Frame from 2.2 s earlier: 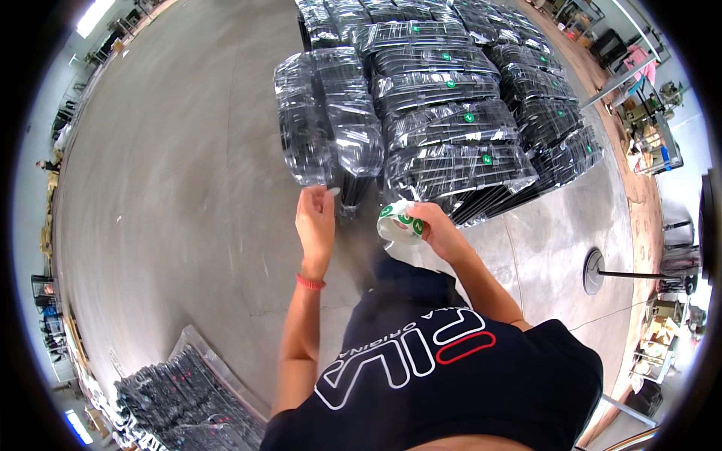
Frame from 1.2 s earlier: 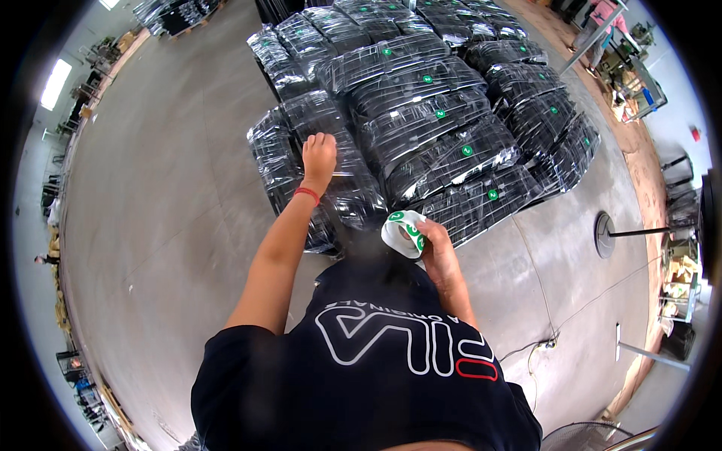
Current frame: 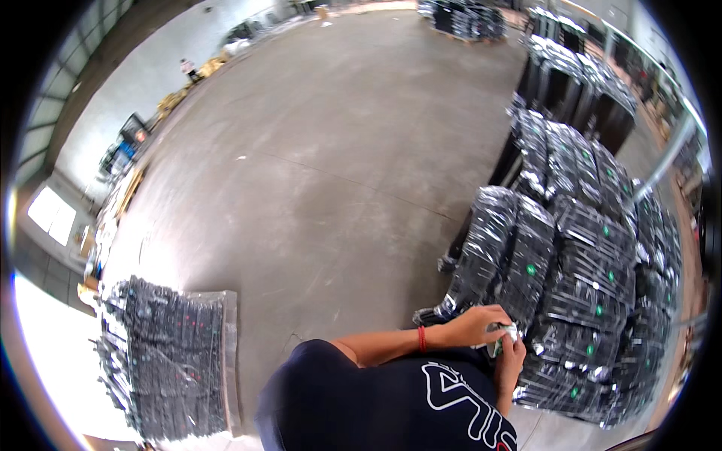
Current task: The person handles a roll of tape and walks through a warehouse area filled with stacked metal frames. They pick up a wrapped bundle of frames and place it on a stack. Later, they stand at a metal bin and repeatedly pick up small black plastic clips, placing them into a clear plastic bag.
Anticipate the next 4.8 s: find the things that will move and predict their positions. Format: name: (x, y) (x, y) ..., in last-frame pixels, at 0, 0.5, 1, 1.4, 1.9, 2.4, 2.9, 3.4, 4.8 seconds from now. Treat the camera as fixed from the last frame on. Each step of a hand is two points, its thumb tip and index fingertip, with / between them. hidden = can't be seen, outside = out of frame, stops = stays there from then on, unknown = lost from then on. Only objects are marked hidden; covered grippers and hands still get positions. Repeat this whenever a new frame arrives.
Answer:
roll of green stickers: (504, 336) (478, 336) (488, 342) (499, 342) (491, 331) (485, 334) (496, 344) (487, 369) outside
round green sticker: hidden hidden (473, 243) (479, 239) (486, 234) (486, 234) (486, 234) (486, 234) hidden
left hand: (501, 332)/(508, 322) (477, 322)/(478, 318) (474, 241)/(470, 240) (486, 234)/(485, 230) (480, 256)/(485, 239) (496, 274)/(504, 261) (492, 331)/(502, 330) (483, 357)/(491, 359) outside
right hand: (505, 334)/(502, 327) (481, 335)/(478, 326) (493, 343)/(495, 331) (504, 344)/(506, 334) (497, 330)/(494, 324) (491, 332)/(486, 330) (504, 350)/(503, 341) (489, 378)/(494, 368) outside

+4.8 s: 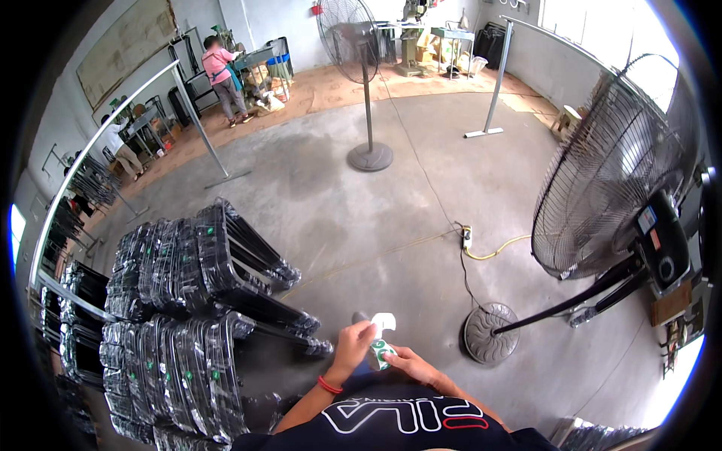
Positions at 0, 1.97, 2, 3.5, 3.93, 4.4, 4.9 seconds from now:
roll of green stickers: (380, 350) (288, 94) (287, 91) (303, 55) (305, 51) (318, 44) (331, 40)
left hand: (374, 325)/(370, 334) (290, 91)/(290, 91) (289, 88)/(289, 88) (303, 53)/(305, 53) (305, 50)/(307, 50) (319, 43)/(319, 43) (332, 39)/(332, 39)
right hand: (385, 351)/(373, 354) (290, 91)/(288, 97) (289, 88)/(286, 94) (303, 55)/(302, 58) (305, 51)/(304, 54) (318, 42)/(318, 45) (331, 39)/(331, 41)

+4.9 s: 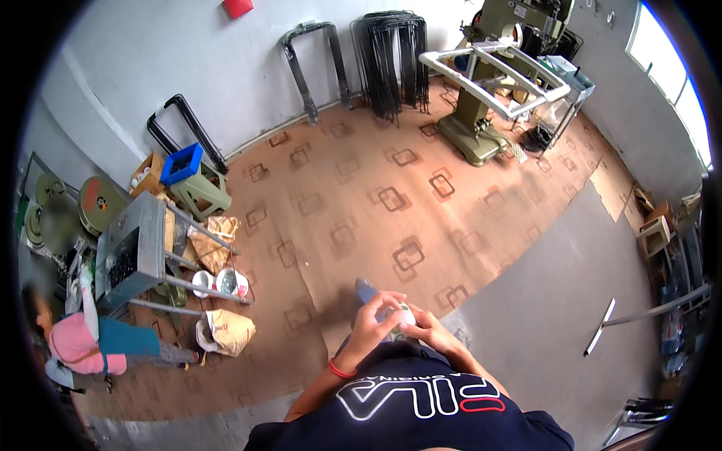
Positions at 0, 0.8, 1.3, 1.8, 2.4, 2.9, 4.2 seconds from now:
roll of green stickers: (398, 320) (363, 132) (359, 72) (356, 56) (330, 38) (326, 27) (318, 26)
round green sticker: hidden (344, 124) (333, 71) (333, 49) (306, 39) hidden (307, 27)
left hand: (401, 312)/(398, 308) (346, 123)/(341, 124) (333, 72)/(331, 73) (333, 49)/(331, 48) (308, 39)/(305, 40) (309, 33)/(307, 32) (301, 32)/(298, 34)
right hand: (400, 324)/(393, 315) (368, 126)/(367, 128) (357, 65)/(351, 71) (357, 51)/(352, 54) (330, 34)/(326, 37) (326, 24)/(322, 28) (315, 22)/(313, 25)

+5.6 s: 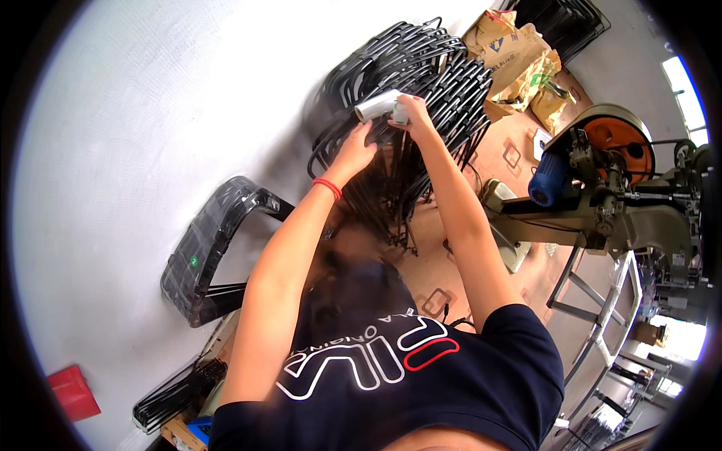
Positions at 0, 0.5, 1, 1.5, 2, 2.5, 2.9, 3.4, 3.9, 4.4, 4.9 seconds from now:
roll of green stickers: (399, 115) (359, 139) (364, 118) (366, 127) (366, 127) (366, 127) (366, 127) (366, 127) hidden hidden hidden
plastic-wrapped bundle of black frames: (218, 248) (218, 248) (218, 248) (218, 248) (212, 252) (258, 305) (306, 320) (301, 306) (297, 326) (294, 364) outside
round green sticker: (194, 260) (194, 260) (194, 260) (194, 260) (194, 260) (259, 306) (315, 319) (312, 302) (312, 322) (303, 354) outside
left hand: (371, 144)/(365, 121) (354, 157)/(351, 144) (336, 199)/(340, 189) (239, 262)/(244, 254) (194, 290)/(202, 284) (249, 343)/(251, 321) (290, 393)/(287, 378) (281, 352)/(278, 342) (294, 361)/(283, 351) (304, 389)/(291, 386) outside
right hand: (396, 99)/(402, 98) (359, 146)/(361, 125) (356, 130)/(372, 106) (296, 205)/(295, 193) (237, 241)/(238, 249) (248, 292)/(249, 272) (299, 319)/(299, 297) (294, 314)/(293, 296) (296, 310)/(299, 298) (288, 352)/(280, 332) outside

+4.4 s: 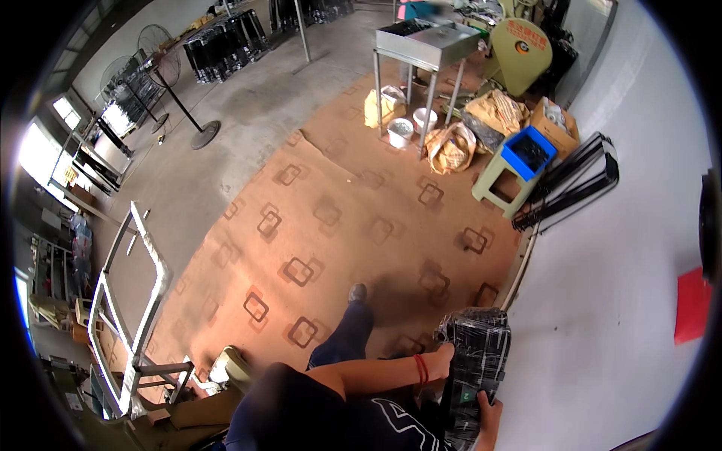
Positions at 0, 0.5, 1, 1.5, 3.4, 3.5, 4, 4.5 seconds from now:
plastic-wrapped bundle of black frames: (474, 372) (396, 200) (309, 75) (279, 40) (239, 20) (239, 19) (242, 17) (245, 18)
round green sticker: (466, 396) (402, 221) (311, 73) (283, 34) (240, 17) (240, 16) (244, 14) (247, 14)
left hand: (467, 344)/(481, 352) (371, 183)/(392, 183) (288, 71)/(298, 64) (262, 43)/(268, 37) (232, 21)/(234, 19) (231, 20)/(234, 18) (237, 17)/(240, 17) (239, 21)/(240, 19)
right hand: (479, 392)/(483, 395) (418, 216)/(427, 230) (322, 71)/(335, 82) (287, 33)/(295, 39) (241, 16)/(247, 19) stops

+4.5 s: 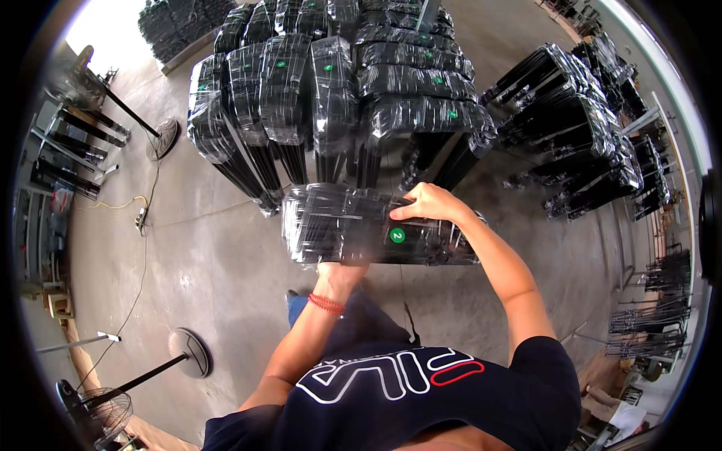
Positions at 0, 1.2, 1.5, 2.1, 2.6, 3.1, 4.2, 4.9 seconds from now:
plastic-wrapped bundle of black frames: (378, 228) (341, 168) (340, 170) (340, 170) (340, 170) (340, 170) (340, 170) hidden
round green sticker: (397, 235) (345, 161) (350, 159) hidden hidden hidden hidden hidden
left hand: (336, 225)/(351, 207) (300, 196)/(305, 192) (279, 245)/(293, 244) (68, 222)/(65, 208) unknown
right hand: (393, 219)/(405, 211) (360, 198)/(364, 170) (315, 258)/(311, 243) (81, 219)/(73, 216) unknown

